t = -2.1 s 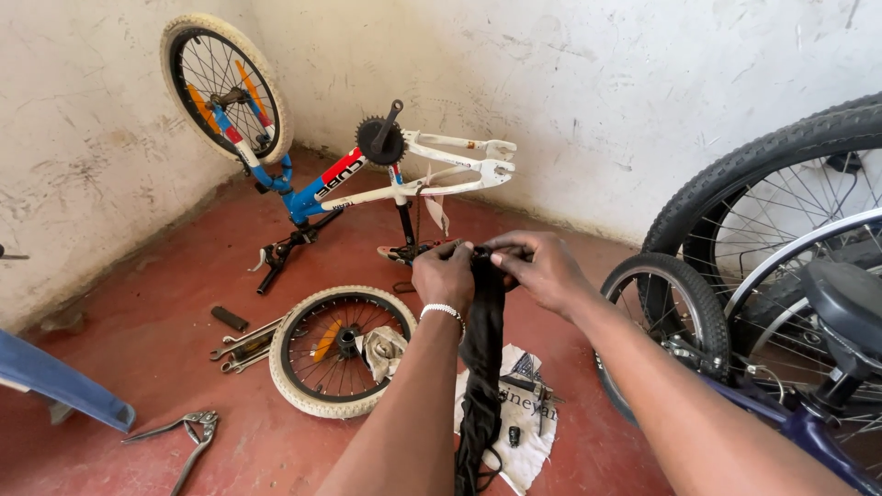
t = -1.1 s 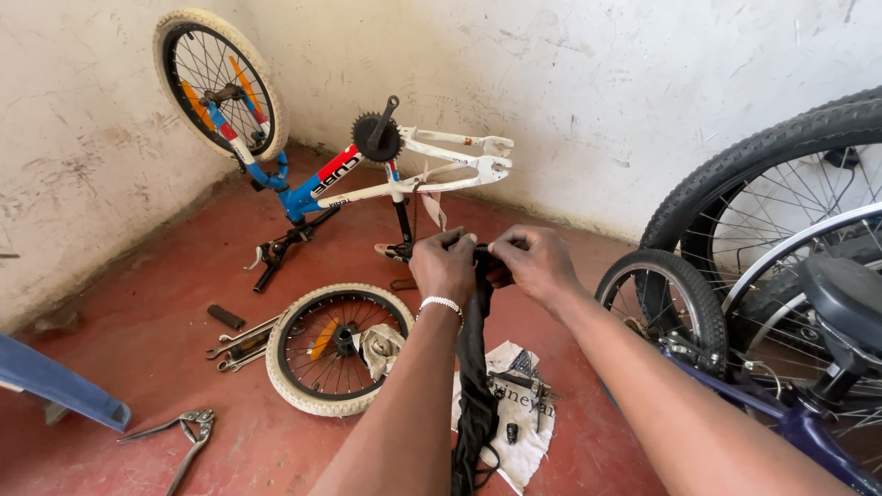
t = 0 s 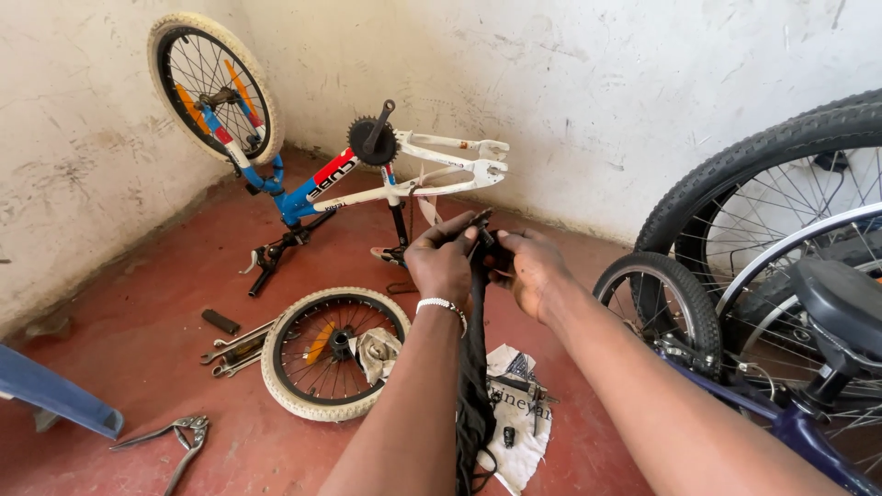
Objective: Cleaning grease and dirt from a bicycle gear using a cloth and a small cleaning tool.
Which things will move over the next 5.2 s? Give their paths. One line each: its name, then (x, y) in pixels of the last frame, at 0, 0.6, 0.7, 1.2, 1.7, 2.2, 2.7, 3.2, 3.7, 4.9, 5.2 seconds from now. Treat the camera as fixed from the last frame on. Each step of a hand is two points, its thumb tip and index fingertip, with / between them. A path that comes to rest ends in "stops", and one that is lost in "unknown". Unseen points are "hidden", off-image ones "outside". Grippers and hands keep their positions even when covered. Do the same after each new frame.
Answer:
black cloth rag: (473, 361) (472, 351) (474, 352) (482, 351) (479, 351) (484, 351) (469, 351) (483, 351) (469, 348) (488, 347) (486, 342)
small metal sprocket gear with hub: (478, 234) (473, 229) (473, 230) (481, 236) (490, 238) (482, 247) (477, 240) (484, 241) (478, 235) (497, 235) (502, 236)
left hand: (473, 231)/(466, 215) (469, 228)/(462, 218) (469, 229)/(461, 219) (479, 239)/(473, 225) (488, 241)/(483, 228) (475, 218)/(478, 223) (473, 232)/(489, 209) (484, 218)/(489, 229) (465, 217)/(483, 209) (491, 222)/(491, 223) (493, 224)/(505, 216)
right hand: (501, 231)/(499, 235) (482, 230)/(487, 230) (477, 234)/(481, 238) (489, 228)/(508, 264) (501, 231)/(496, 243) (498, 230)/(494, 257) (487, 240)/(478, 245) (490, 234)/(495, 250) (486, 219)/(479, 230) (516, 222)/(510, 228) (512, 238)/(517, 240)

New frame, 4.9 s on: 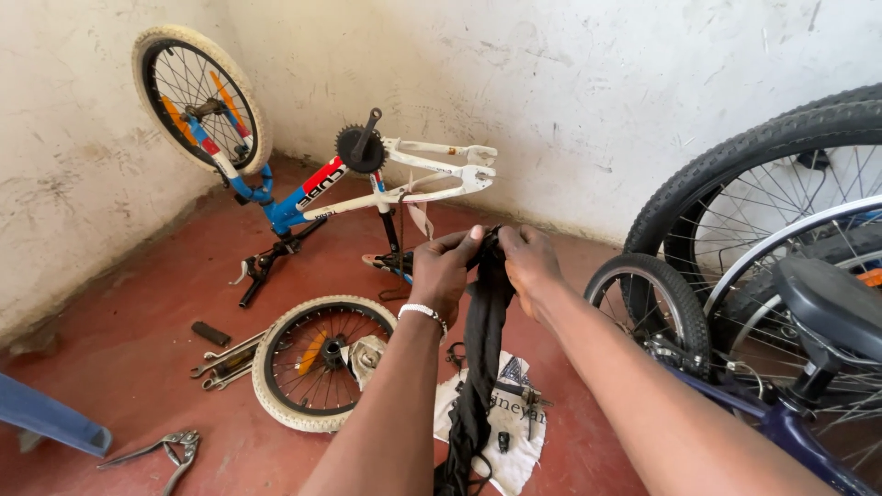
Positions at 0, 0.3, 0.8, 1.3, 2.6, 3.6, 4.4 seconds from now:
black cloth rag: (481, 355) (478, 351) (495, 357) (495, 353) (474, 355) (499, 328) (481, 330)
small metal sprocket gear with hub: (487, 244) (491, 244) (485, 246) (497, 245) (486, 239) (439, 260) (454, 239)
left hand: (480, 231)/(481, 232) (482, 233)/(494, 225) (474, 237)/(475, 238) (490, 245)/(493, 233) (478, 235)/(483, 215) (422, 264)/(426, 251) (431, 234)/(434, 232)
right hand: (506, 230)/(500, 236) (502, 246)/(508, 248) (488, 248)/(497, 254) (493, 232)/(502, 233) (493, 249)/(499, 255) (488, 225)/(484, 226) (502, 236)/(510, 240)

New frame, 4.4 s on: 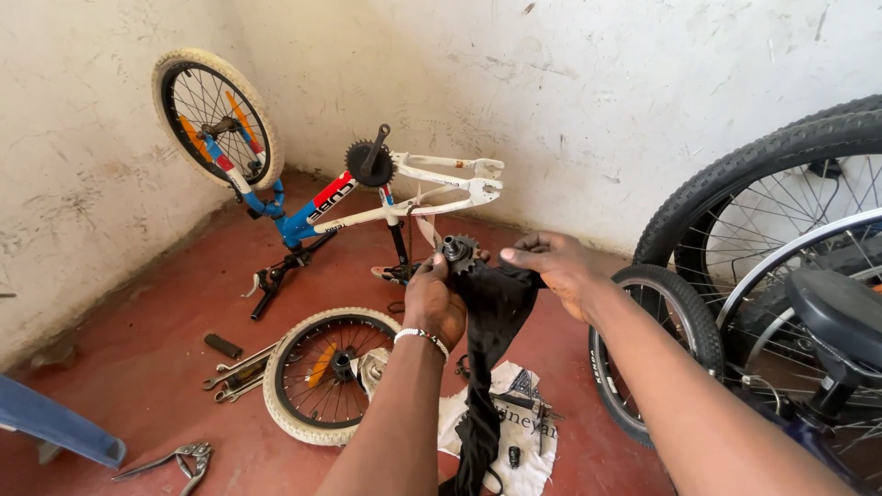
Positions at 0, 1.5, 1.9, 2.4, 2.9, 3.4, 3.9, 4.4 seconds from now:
black cloth rag: (487, 344) (506, 354) (497, 353) (488, 356) (471, 382) (486, 394) (480, 409) (456, 400)
small metal sprocket gear with hub: (459, 254) (471, 286) (476, 316) (471, 297) (458, 292) (445, 313) (458, 330) (452, 320)
left hand: (436, 249)/(439, 247) (467, 245)/(474, 263) (498, 273)/(489, 281) (488, 253)/(480, 268) (463, 249)/(462, 262) (437, 286)/(439, 297) (469, 298)/(467, 320) (467, 276)/(463, 297)
right hand: (507, 250)/(514, 254) (523, 225)/(520, 214) (541, 211)/(546, 199) (549, 216)/(545, 216) (490, 285)/(492, 270) (496, 271)/(504, 269) (498, 274)/(509, 261) (475, 297)/(483, 296)

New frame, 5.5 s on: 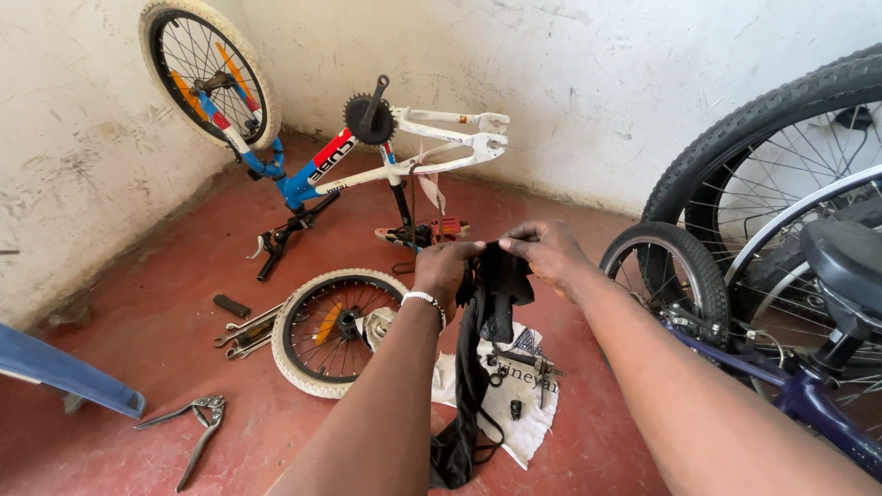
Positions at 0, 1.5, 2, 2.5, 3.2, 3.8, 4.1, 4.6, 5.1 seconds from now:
black cloth rag: (471, 351) (479, 344) (475, 347) (472, 358) (479, 355) (473, 347) (484, 339) (467, 350) (475, 356)
small metal sprocket gear with hub: (469, 273) (468, 236) (467, 232) (463, 228) (469, 238) (465, 229) (465, 228) (471, 237) (462, 233)
left hand: (485, 246)/(478, 250) (452, 234)/(449, 225) (456, 232)/(453, 223) (454, 234)/(448, 227) (464, 242)/(454, 236) (466, 222)/(462, 218) (458, 227)/(458, 221) (471, 232)/(466, 232) (460, 230)/(454, 220)
right hand: (503, 243)/(504, 242) (490, 233)/(490, 226) (480, 235)/(487, 229) (474, 236)/(477, 233) (488, 237)/(484, 228) (486, 226)/(490, 218) (484, 224)/(482, 216) (486, 240)/(489, 225) (480, 233)/(483, 229)

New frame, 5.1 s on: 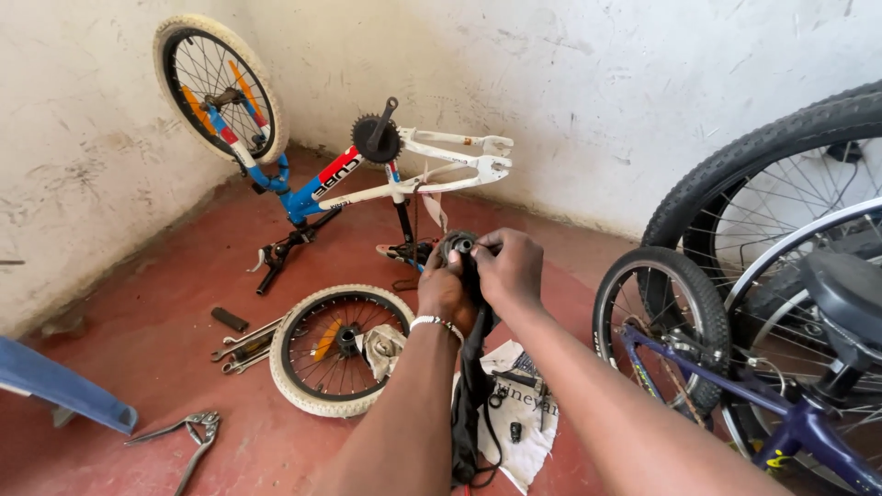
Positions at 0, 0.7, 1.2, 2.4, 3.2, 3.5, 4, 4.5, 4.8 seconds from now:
small metal sprocket gear with hub: (460, 248) (470, 234) (465, 253) (467, 268) (461, 265) (463, 278) (455, 278) (450, 256) (458, 261)
left hand: (459, 244)/(453, 234) (458, 239)/(455, 233) (451, 251)/(449, 245) (469, 266)/(466, 260) (460, 260)/(456, 259) (456, 275)/(450, 283) (443, 264)/(426, 273) (431, 247)/(438, 255) (441, 247)/(450, 247)
right hand: (479, 248)/(481, 244) (495, 240)/(498, 232) (486, 250)/(485, 248) (481, 261)/(482, 263) (481, 258)/(478, 256) (479, 268)/(470, 270) (478, 257)/(473, 252) (494, 245)/(491, 238) (505, 236)/(504, 231)

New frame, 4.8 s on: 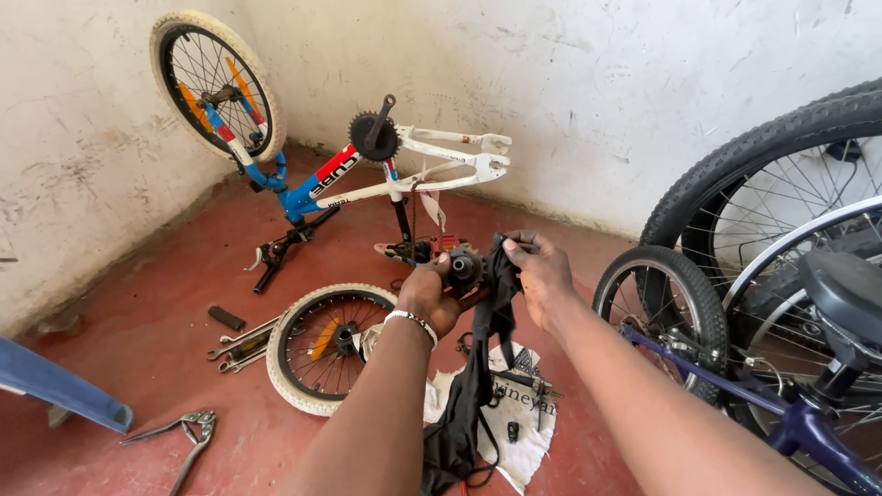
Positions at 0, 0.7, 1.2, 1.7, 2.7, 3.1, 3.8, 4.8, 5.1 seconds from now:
black cloth rag: (473, 369) (471, 371) (459, 360) (468, 349) (462, 299) (490, 319) (478, 311) (424, 363) (380, 348)
small metal sprocket gear with hub: (462, 267) (454, 268) (440, 251) (442, 296) (414, 264) (441, 256) (441, 268) (411, 327) (430, 320)
thin red-handled screwdriver: (461, 482) (461, 482) (461, 482) (461, 482) (461, 482) (461, 482) (461, 482) (461, 482) (441, 348)
left hand: (444, 253)/(453, 254) (432, 259)/(447, 259) (415, 247)/(430, 244) (435, 274)/(447, 285) (391, 243)/(392, 263) (425, 244)/(429, 246) (420, 253)/(425, 271) (385, 296)/(392, 310) (445, 317)/(433, 320)
right hand: (509, 243)/(507, 237) (503, 278)/(511, 286) (469, 303)/(482, 301) (479, 242)/(480, 251) (485, 247)/(492, 247) (462, 247)/(462, 236) (469, 264)/(474, 258) (464, 327)/(464, 335) (449, 347)/(469, 350)

